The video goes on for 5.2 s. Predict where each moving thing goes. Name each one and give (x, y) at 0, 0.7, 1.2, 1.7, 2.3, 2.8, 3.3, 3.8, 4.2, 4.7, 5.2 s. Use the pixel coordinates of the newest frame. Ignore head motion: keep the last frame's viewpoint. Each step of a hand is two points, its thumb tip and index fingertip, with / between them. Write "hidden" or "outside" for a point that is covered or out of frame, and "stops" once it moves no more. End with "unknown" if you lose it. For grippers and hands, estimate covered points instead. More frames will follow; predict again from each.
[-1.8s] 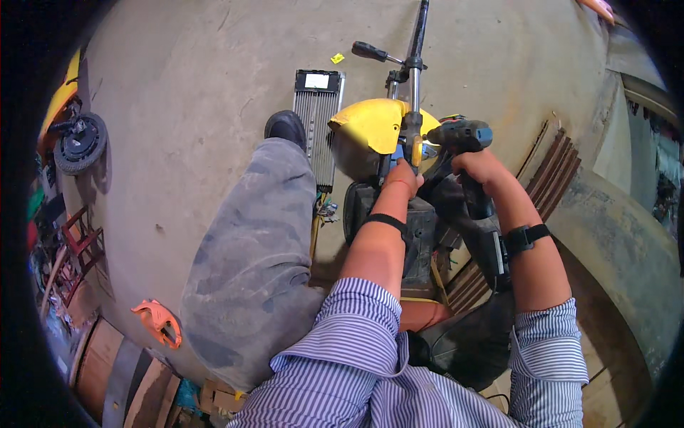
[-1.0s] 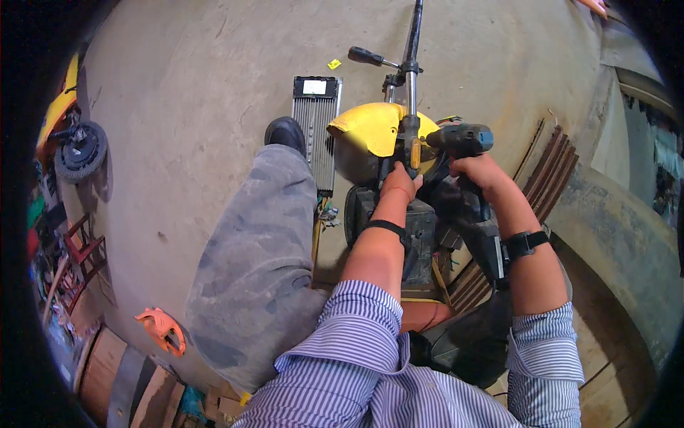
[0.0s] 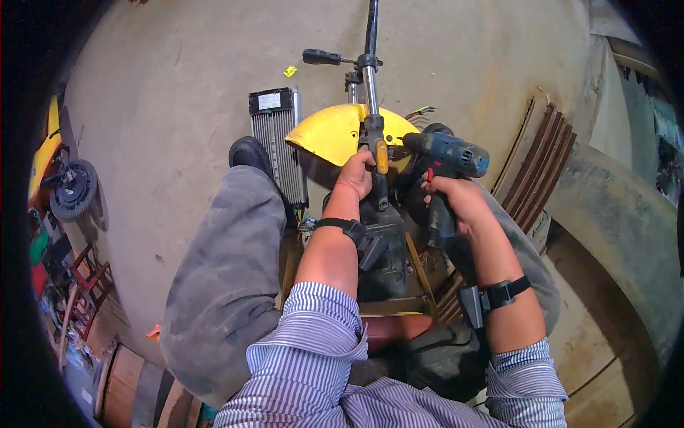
blue cordless drill: (449, 164) (440, 157) (442, 149) (431, 144) (430, 129) (435, 127) (435, 135) (430, 124) (426, 118) (495, 164) (539, 215)
yellow plastic fender: (346, 131) (347, 129) (346, 129) (346, 130) (347, 130) (342, 128) (344, 129) (344, 128) (342, 128) (349, 125) (345, 114)
left hand: (374, 159)/(380, 145) (378, 154)/(384, 146) (377, 153)/(384, 147) (379, 153)/(385, 147) (381, 154)/(384, 148) (374, 156)/(380, 148) (375, 156)/(381, 146) (375, 156)/(379, 148) (371, 155)/(376, 149) (361, 131)/(372, 131) (357, 110)/(356, 113)
right hand: (431, 185)/(427, 179) (424, 181)/(424, 175) (429, 174)/(427, 164) (432, 170)/(423, 151) (430, 162)/(424, 148) (431, 163)/(427, 157) (427, 166)/(428, 165) (429, 155)/(431, 153) (430, 156)/(428, 151) (480, 188)/(471, 178) (517, 244)/(499, 215)

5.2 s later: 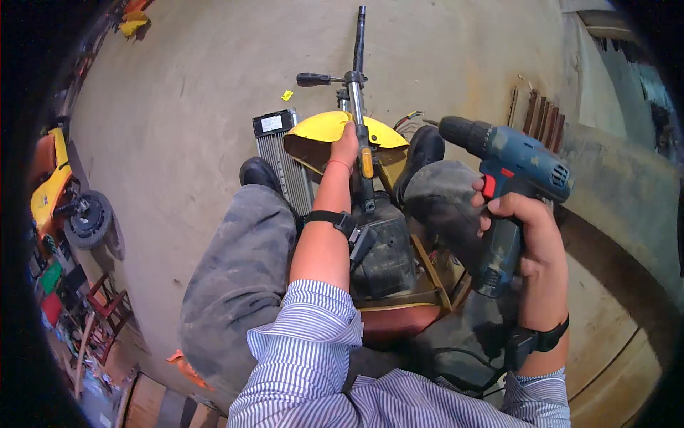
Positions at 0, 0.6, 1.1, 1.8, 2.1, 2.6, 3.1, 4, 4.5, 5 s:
blue cordless drill: (515, 177) (547, 171) (561, 174) (556, 166) (561, 168) (535, 159) (428, 163) (395, 149) (375, 137) (377, 138)
scooter front fork: (359, 119) (355, 115) (358, 95) (362, 86) (340, 96) (318, 100) (327, 113) (335, 114) (336, 116) (344, 110)
yellow plastic fender: (339, 127) (340, 136) (377, 113) (349, 106) (338, 125) (331, 125) (328, 135) (329, 136) (329, 138) (335, 132)
left hand: (349, 122)/(349, 126) (372, 168)/(353, 166) (345, 134)/(343, 141) (335, 145)/(334, 156) (307, 145)/(309, 156) (350, 160)/(333, 160) (348, 173)/(333, 170) (356, 168)/(344, 170) (358, 169)/(346, 170) (365, 168)/(353, 166)
right hand: (499, 205)/(480, 185) (523, 191)/(507, 180) (538, 186)/(521, 169) (540, 184)/(524, 171) (539, 183)/(522, 161) (520, 179)/(505, 161) (419, 191)/(413, 180) (389, 175)/(386, 166) (388, 151)/(380, 138) (366, 154)/(367, 159)

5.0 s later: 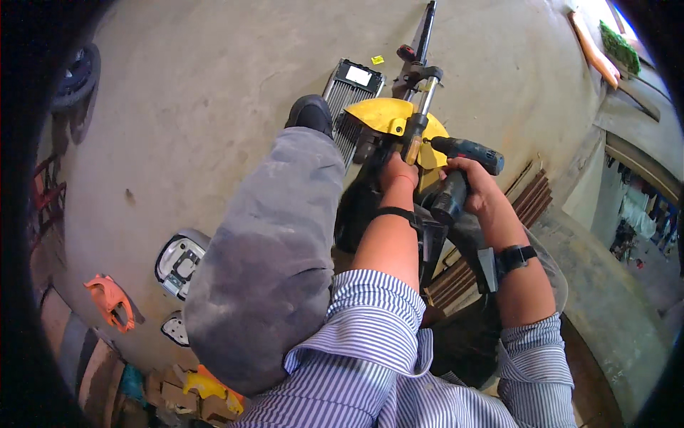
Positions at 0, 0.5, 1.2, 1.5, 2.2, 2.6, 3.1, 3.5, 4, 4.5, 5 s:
blue cordless drill: (466, 157) (462, 162) (464, 157) (464, 153) (465, 152) (464, 153) (464, 154) (463, 154) (471, 159) (468, 144) (529, 179)
left hand: (413, 168)/(399, 159) (416, 170)/(400, 161) (413, 169)/(401, 161) (415, 169)/(400, 162) (415, 171)/(399, 163) (414, 169)/(398, 163) (413, 170)/(398, 163) (412, 171)/(397, 164) (412, 170)/(397, 163) (395, 138)/(386, 137) (421, 144)/(419, 136)
right hand: (449, 163)/(446, 167) (447, 175)/(446, 174) (447, 175)/(448, 168) (459, 178)/(456, 166) (450, 175)/(451, 165) (451, 174)/(452, 165) (451, 177)/(448, 162) (450, 176)/(451, 164) (458, 180)/(459, 170) (452, 164)/(452, 152) (512, 191)/(506, 182)

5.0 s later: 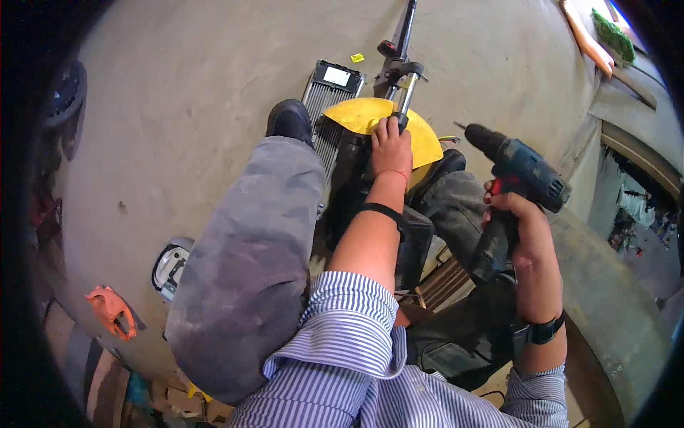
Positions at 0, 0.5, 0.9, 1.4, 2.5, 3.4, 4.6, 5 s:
blue cordless drill: (516, 180) (533, 179) (531, 167) (475, 151) (430, 147) (408, 136) (434, 142) (477, 170)
left hand: (408, 142)/(405, 134) (408, 134)/(404, 130) (407, 109)/(403, 109) (367, 122)/(372, 117) (383, 147)/(376, 148) (379, 165)/(377, 167) (387, 144)/(376, 134) (384, 138)/(381, 120)
right hand: (498, 194)/(492, 183) (516, 186)/(507, 182) (510, 170)/(502, 169) (452, 168)/(449, 161) (414, 169)/(412, 156) (402, 163)/(395, 131) (423, 168)/(420, 154) (461, 197)/(459, 179)

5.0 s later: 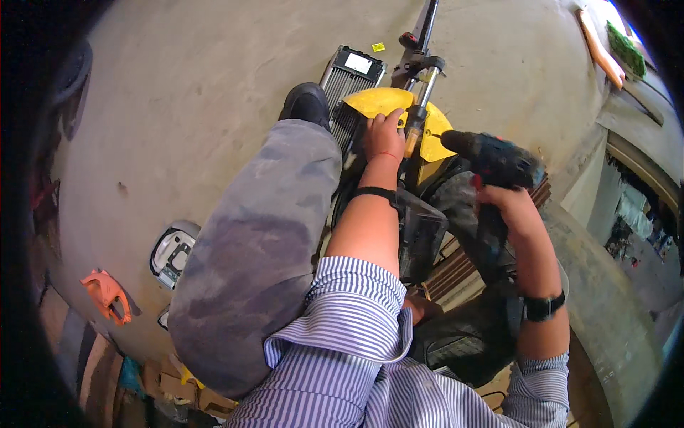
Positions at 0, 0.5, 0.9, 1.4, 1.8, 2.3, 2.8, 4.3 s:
blue cordless drill: (500, 169) (556, 181) (574, 197) (595, 211) (595, 210) (591, 196) (586, 194) (571, 201)
scooter front fork: (422, 102) (420, 101) (421, 98) (418, 100) (419, 91) (537, 140) (527, 160) (556, 151)
yellow plastic fender: (403, 113) (409, 115) (429, 118) (417, 118) (422, 112) (567, 169) (556, 190) (556, 190)
left hand: (402, 129)/(400, 111) (393, 124)/(402, 115) (393, 109)/(401, 104) (394, 136)/(364, 136) (393, 156)/(370, 151) (517, 123)/(502, 131) (501, 153)/(484, 169) (539, 108)/(530, 146)
right hand: (483, 194)/(481, 176) (536, 205)/(531, 192) (555, 212)/(548, 207) (583, 223)/(572, 217) (587, 215)/(578, 203) (586, 196)/(578, 191) (580, 191)/(573, 187) (557, 210)/(548, 203)

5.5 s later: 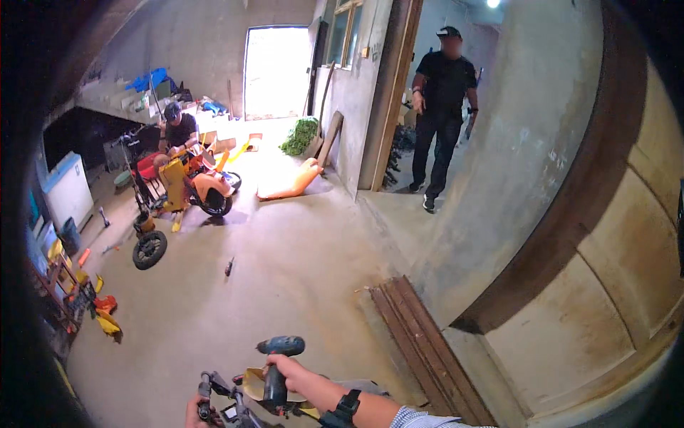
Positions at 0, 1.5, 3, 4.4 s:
blue cordless drill: (280, 352) (298, 331) (307, 304) (256, 400)
scooter front fork: (219, 398) (357, 304) (347, 289) (306, 208)
left hand: (204, 394)/(208, 401) (272, 360)/(263, 369) (251, 355)/(236, 357) (214, 401)/(225, 407)
right hand: (265, 358)/(265, 362) (291, 331)/(282, 334) (294, 315)/(287, 307) (263, 421)/(251, 411)

